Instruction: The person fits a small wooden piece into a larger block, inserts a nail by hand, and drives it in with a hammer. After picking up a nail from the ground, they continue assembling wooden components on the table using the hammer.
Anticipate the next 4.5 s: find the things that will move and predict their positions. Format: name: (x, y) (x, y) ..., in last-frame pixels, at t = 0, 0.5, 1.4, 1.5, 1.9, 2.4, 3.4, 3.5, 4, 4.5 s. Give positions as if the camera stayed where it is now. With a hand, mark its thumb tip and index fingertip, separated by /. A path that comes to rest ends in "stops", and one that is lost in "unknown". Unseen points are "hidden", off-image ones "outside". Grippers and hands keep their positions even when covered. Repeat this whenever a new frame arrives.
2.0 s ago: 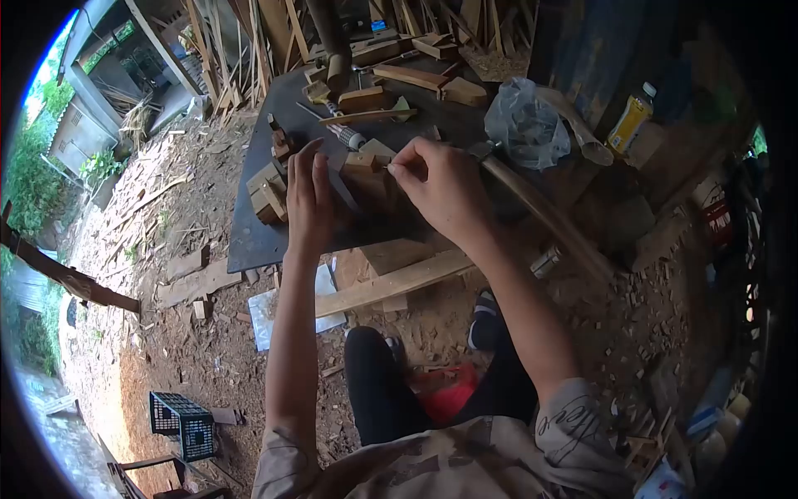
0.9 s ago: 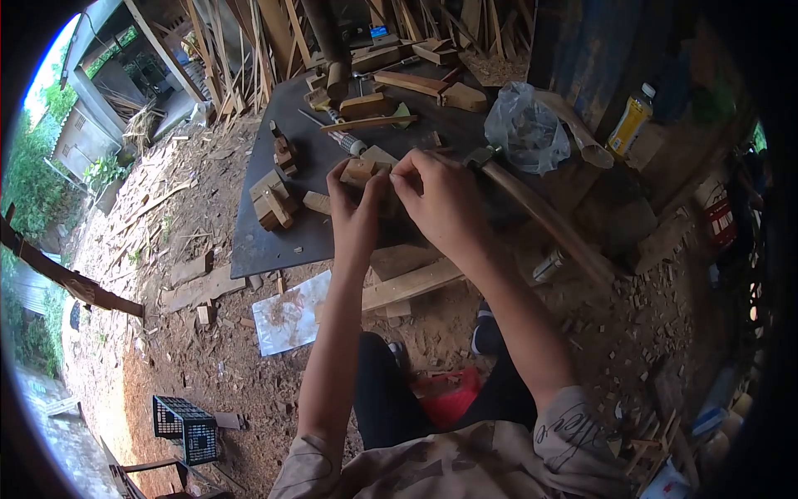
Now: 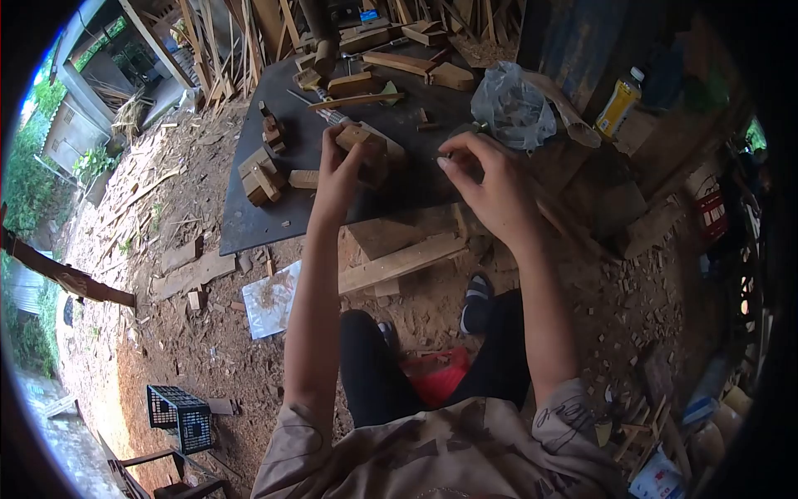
claw hammer with wooden handle: (544, 197) (544, 197) (544, 197) (544, 197) (544, 197) (544, 197) (544, 197) (544, 197) (519, 184) (498, 152)
small metal nail: hidden hidden hidden hidden (357, 196) (340, 251) (332, 262) (328, 265) hidden hidden
left hand: (360, 144)/(354, 126) (354, 137)/(358, 114) (360, 143)/(369, 111) (362, 142)/(368, 112) (350, 212)/(369, 199) (310, 242)/(326, 231) (329, 277)/(331, 270) (328, 276)/(329, 269) (338, 177)/(336, 173) (344, 165)/(347, 163)
right hand: (444, 160)/(451, 151) (361, 139)/(342, 125) (370, 164)/(374, 150) (373, 161)/(378, 151) (374, 203)/(365, 194) (365, 261)/(347, 258) (405, 175)/(433, 122) (475, 168)/(505, 133) (520, 197)/(541, 194) (509, 180)/(518, 168)

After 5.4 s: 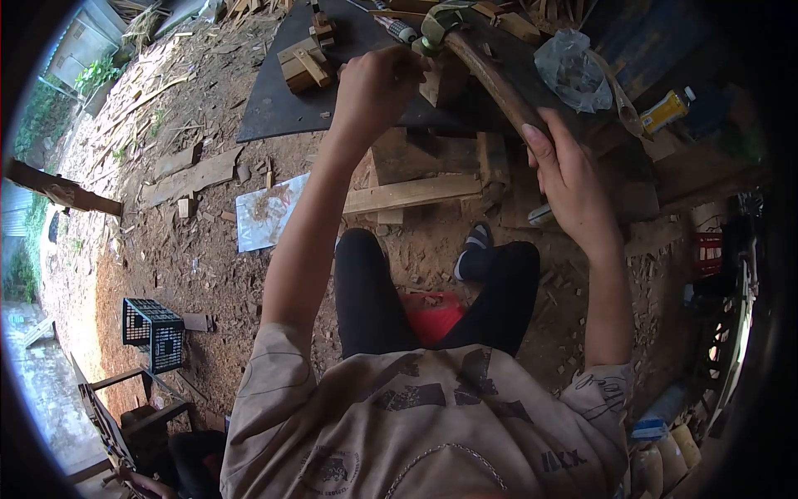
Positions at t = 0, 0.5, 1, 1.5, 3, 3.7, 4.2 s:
claw hammer with wooden handle: (509, 100) (520, 94) (542, 95) (546, 92) (558, 127) (551, 136) (556, 135)
left hand: (414, 68)/(420, 62) (422, 63)/(419, 60) (426, 46)/(429, 39) (423, 48)/(428, 40) (441, 50)/(430, 21) (430, 67)/(429, 71) (426, 60)/(421, 61)
right hand: (529, 127)/(532, 115) (527, 133)/(529, 84) (549, 130)/(545, 99) (539, 116)/(532, 81) (556, 159)/(552, 128) (538, 161)/(538, 132) (544, 167)/(546, 137)

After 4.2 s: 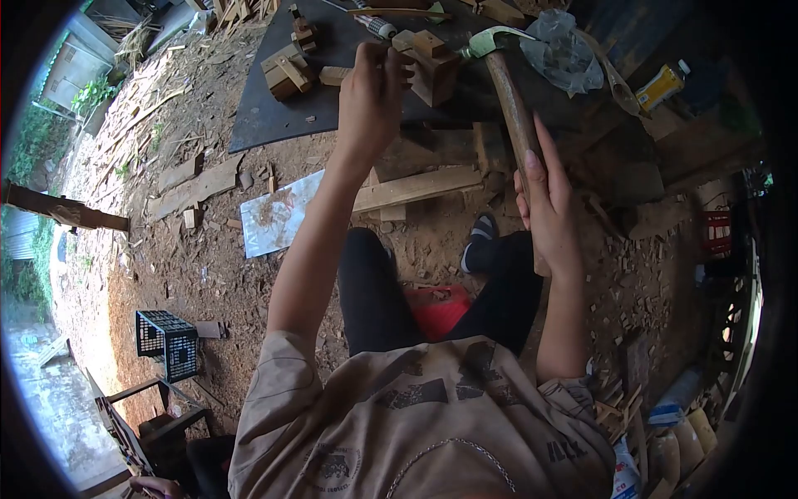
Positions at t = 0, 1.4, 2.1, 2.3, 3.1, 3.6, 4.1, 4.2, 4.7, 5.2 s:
claw hammer with wooden handle: (516, 116) (517, 117) (513, 93) (509, 88) (501, 89) (499, 87) (487, 85) (485, 86) (477, 84) (473, 82)
wooden block with small piece on top: (433, 70) (433, 70) (433, 70) (433, 70) (433, 70) (421, 64) (423, 59) (423, 59) (424, 52) (420, 50)
left hand: (399, 55)/(396, 57) (412, 73)/(414, 79) (445, 59)/(423, 67) (443, 59)/(425, 68) (443, 66)/(429, 71) (433, 49)/(395, 19) (442, 61)/(413, 38) (445, 59)/(414, 36) (458, 55)/(426, 37) (448, 52)/(429, 34)
right hand: (530, 153)/(532, 121) (517, 157)/(526, 125) (527, 138)/(533, 85) (531, 129)/(530, 80) (528, 130)/(527, 75) (528, 130)/(525, 77) (527, 132)/(523, 82) (529, 135)/(526, 85) (529, 131)/(525, 81) (533, 132)/(527, 78)

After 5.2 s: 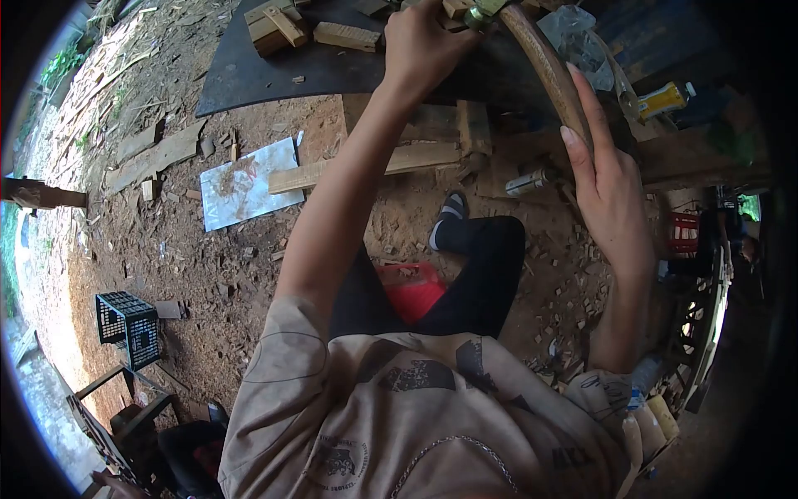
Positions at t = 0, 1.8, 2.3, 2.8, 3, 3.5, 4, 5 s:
claw hammer with wooden handle: (556, 75) (534, 120) (503, 159) (472, 198) hidden hidden hidden hidden
left hand: (477, 26)/(456, 3) (463, 49)/(436, 16) unknown
right hand: (570, 132)/(572, 76) (540, 112)/(555, 86) unknown

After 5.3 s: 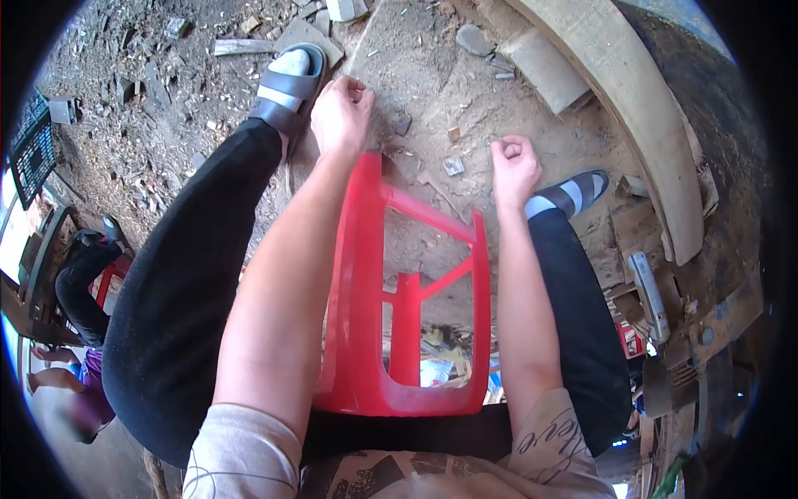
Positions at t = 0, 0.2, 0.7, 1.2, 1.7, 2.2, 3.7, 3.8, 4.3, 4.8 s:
small metal nail: (494, 137) (466, 106) (437, 58) (404, 15) (407, 20) (400, 12) hidden hidden (377, 46) hidden
left hand: (369, 92)/(359, 90) (381, 59)/(371, 53) (378, 57)/(372, 48) (373, 53)/(368, 46) (376, 50)/(368, 43) (396, 15)/(400, 19) (366, 31)/(386, 52) (363, 31)/(386, 52) (344, 12)/(391, 25) outside/(410, 6)
right hand: (495, 143)/(505, 139) (465, 113)/(476, 107) (414, 24)/(419, 20) (405, 17)/(410, 18) (408, 22)/(417, 16) (415, 38)/(425, 31) (400, 13)/(410, 15) (400, 12)/(411, 15) (383, 53)/(391, 48) (448, 65)/(413, 61)

